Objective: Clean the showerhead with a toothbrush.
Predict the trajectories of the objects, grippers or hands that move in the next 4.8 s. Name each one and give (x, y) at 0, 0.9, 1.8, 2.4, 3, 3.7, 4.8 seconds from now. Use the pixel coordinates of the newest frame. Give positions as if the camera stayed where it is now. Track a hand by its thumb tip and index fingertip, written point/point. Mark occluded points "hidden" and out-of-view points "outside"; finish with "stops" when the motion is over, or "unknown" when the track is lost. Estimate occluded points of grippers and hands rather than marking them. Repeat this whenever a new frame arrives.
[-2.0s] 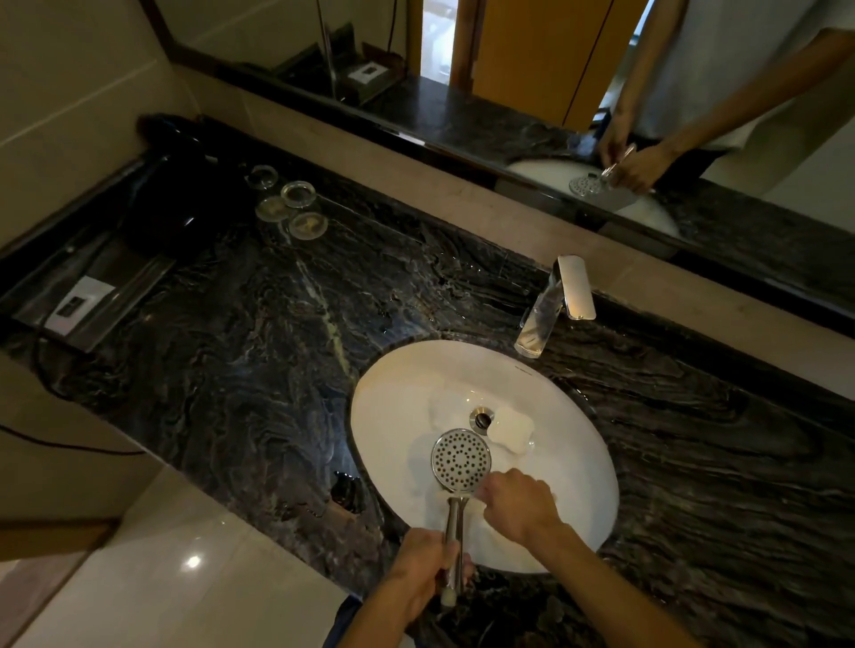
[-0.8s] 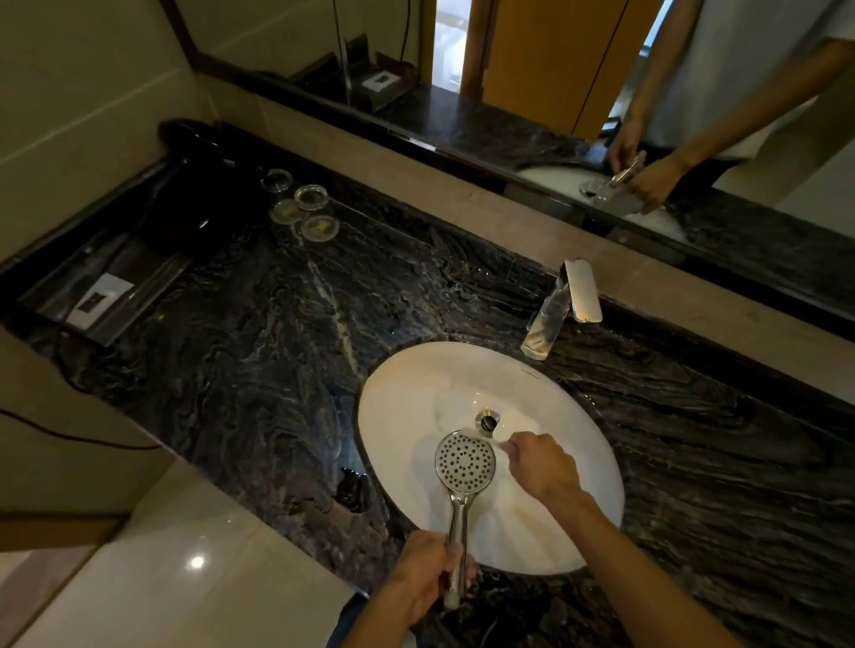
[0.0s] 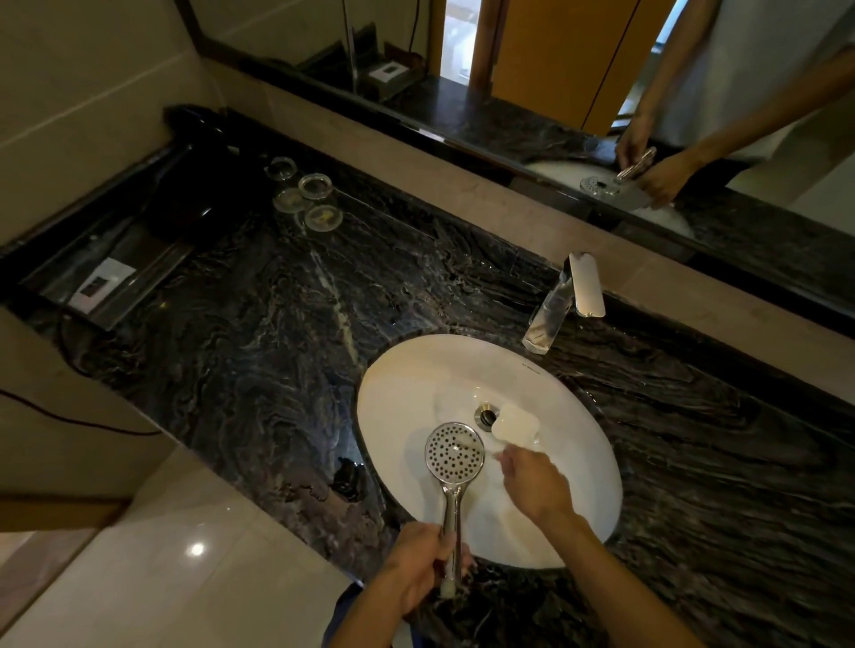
white toothbrush: (500, 457) (498, 478) (490, 481) (483, 464) (475, 477) (485, 464) (485, 463)
right hand: (503, 455)/(506, 469) (500, 472)/(505, 486) (493, 477)/(495, 496) (488, 474)/(483, 467) (482, 479)/(480, 472) (488, 467)/(491, 467) (483, 457)/(490, 456)

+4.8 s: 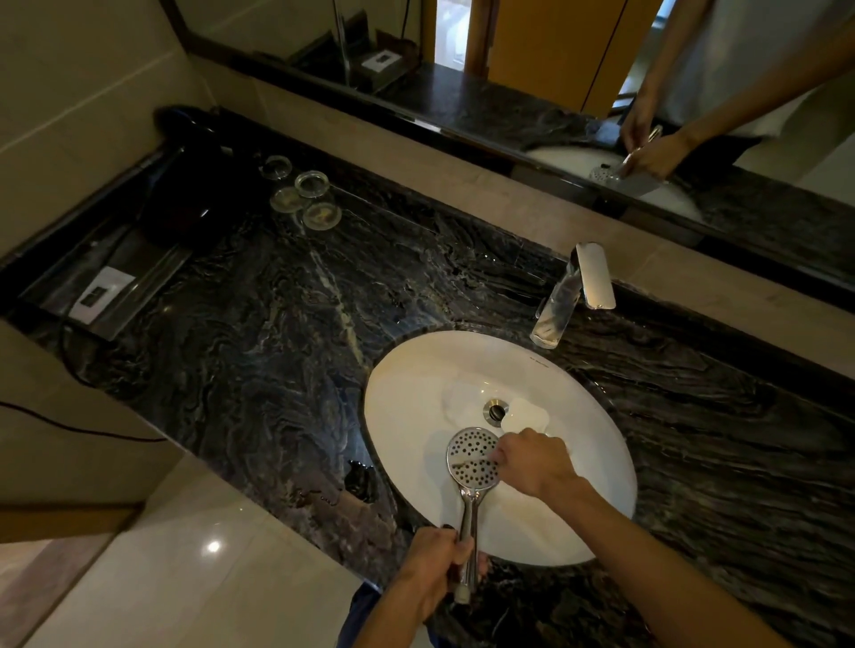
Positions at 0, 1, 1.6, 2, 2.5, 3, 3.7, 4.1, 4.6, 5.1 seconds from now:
white toothbrush: (497, 460) (509, 472) (509, 463) (496, 487) (499, 473) (493, 485) (513, 456) (513, 481) (521, 477) (529, 463)
right hand: (495, 454)/(502, 452) (512, 472)/(514, 473) (520, 467)/(516, 465) (503, 487)/(502, 482) (507, 480)/(500, 472) (499, 484)/(499, 481) (516, 458)/(517, 462) (516, 476)/(518, 482) (525, 475)/(526, 479) (536, 466)/(537, 473)

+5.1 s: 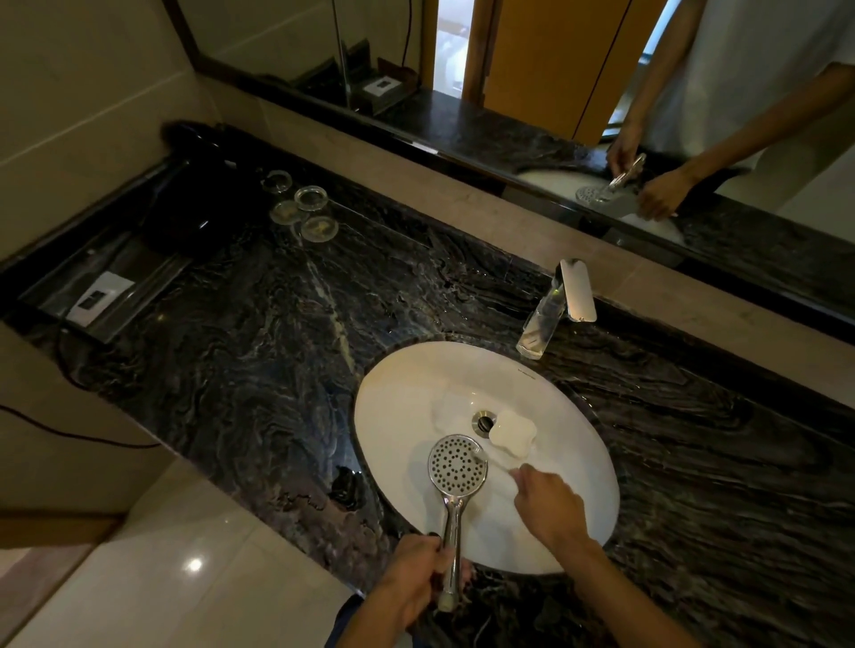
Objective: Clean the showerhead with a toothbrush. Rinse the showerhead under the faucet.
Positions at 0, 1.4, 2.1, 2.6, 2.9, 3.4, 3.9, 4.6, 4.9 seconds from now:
chrome handheld showerhead: (456, 498) (456, 501) (462, 502) (457, 504) (457, 502) (451, 500) (461, 506) (465, 494) (477, 455)
white toothbrush: (513, 473) (508, 512) (479, 509) (501, 456) (489, 498) (542, 501) (672, 576) (678, 602) (678, 602)
left hand: (445, 571)/(455, 563) (447, 573)/(460, 569) (452, 573)/(464, 572) (450, 568)/(461, 568) (453, 564)/(464, 569) (443, 571)/(456, 570) (448, 574)/(462, 581) (443, 561)/(457, 578) (464, 515)/(473, 524)
right hand: (519, 476)/(521, 484) (514, 508)/(510, 525) (482, 510)/(489, 511) (502, 454)/(509, 466) (493, 498)/(495, 499) (554, 511)/(545, 512) (672, 592)/(674, 595) (690, 519)/(691, 528) (624, 373)/(608, 391)

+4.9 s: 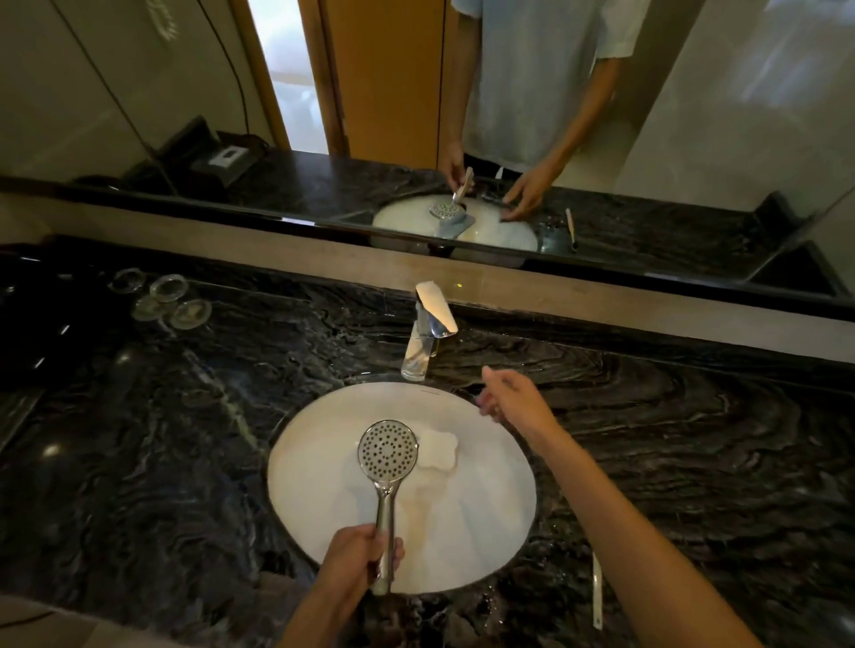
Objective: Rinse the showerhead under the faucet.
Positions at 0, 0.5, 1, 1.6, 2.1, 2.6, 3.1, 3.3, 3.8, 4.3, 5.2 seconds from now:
chrome handheld showerhead: (386, 485) (380, 448) (390, 438) (398, 436) (406, 436) (408, 440) (409, 441) (410, 439) (408, 433) stops
left hand: (386, 548)/(396, 553) (373, 499)/(384, 502) (380, 482)/(390, 488) (395, 480)/(405, 480) (404, 482)/(413, 477) (406, 483)/(414, 480) (408, 483)/(415, 483) (407, 484)/(414, 481) (409, 480)/(416, 475) (408, 460)/(416, 464) (416, 466)/(421, 458)
right hand: (483, 368)/(479, 386) (447, 331)/(434, 338) (437, 355)/(421, 375) (396, 449)/(391, 446) (401, 446)/(398, 434) (403, 452)/(401, 441) (407, 452)/(400, 437) (407, 451)/(401, 435) (404, 445)/(400, 428) (406, 440)/(400, 425) (407, 448)/(403, 418)

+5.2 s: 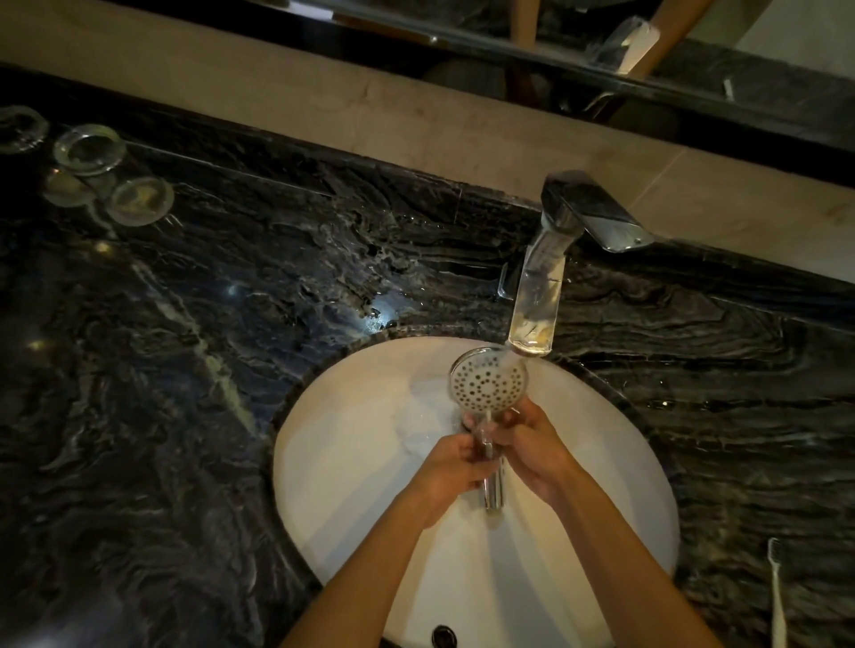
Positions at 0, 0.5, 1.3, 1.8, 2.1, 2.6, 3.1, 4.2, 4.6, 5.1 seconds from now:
chrome handheld showerhead: (488, 413) (491, 431) (488, 430) (493, 433) (491, 437) (499, 423) (466, 425) (610, 313) outside outside
chrome faucet lever: (597, 214) (597, 214) (597, 214) (597, 214) (597, 214) (606, 219) (654, 220) stops
left hand: (497, 466)/(500, 451) (509, 490)/(515, 488) (500, 485)/(499, 485) (502, 493)/(504, 480) (497, 499)/(499, 494) (503, 485)/(504, 481) (473, 506)/(483, 502) (564, 445)/(598, 400) (755, 444)/outside outside
right hand: (486, 439)/(478, 392) (488, 448)/(487, 410) (482, 451)/(478, 414) (493, 457)/(488, 417) (573, 383)/(565, 381) (610, 250)/(582, 290) (542, 413)/(533, 431) (587, 374)/(603, 303) outside unknown

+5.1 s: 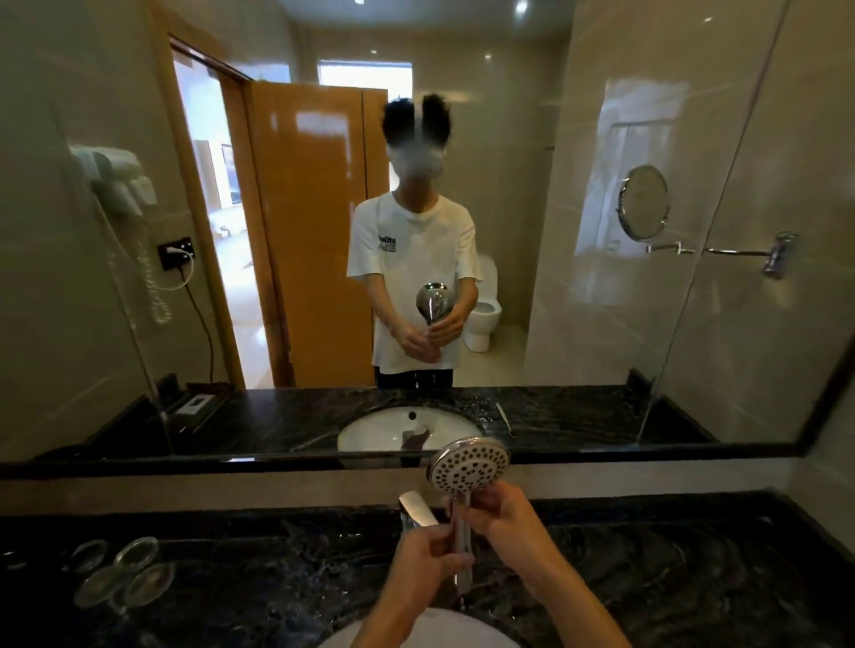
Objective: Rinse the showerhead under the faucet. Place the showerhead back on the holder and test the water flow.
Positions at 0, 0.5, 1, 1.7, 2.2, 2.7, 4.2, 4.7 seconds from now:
chrome handheld showerhead: (465, 497) (555, 537) outside hidden hidden hidden hidden hidden
left hand: (470, 566)/(475, 546) (551, 606)/(560, 599) outside unknown
right hand: (458, 508)/(452, 490) (541, 546)/(538, 523) outside unknown

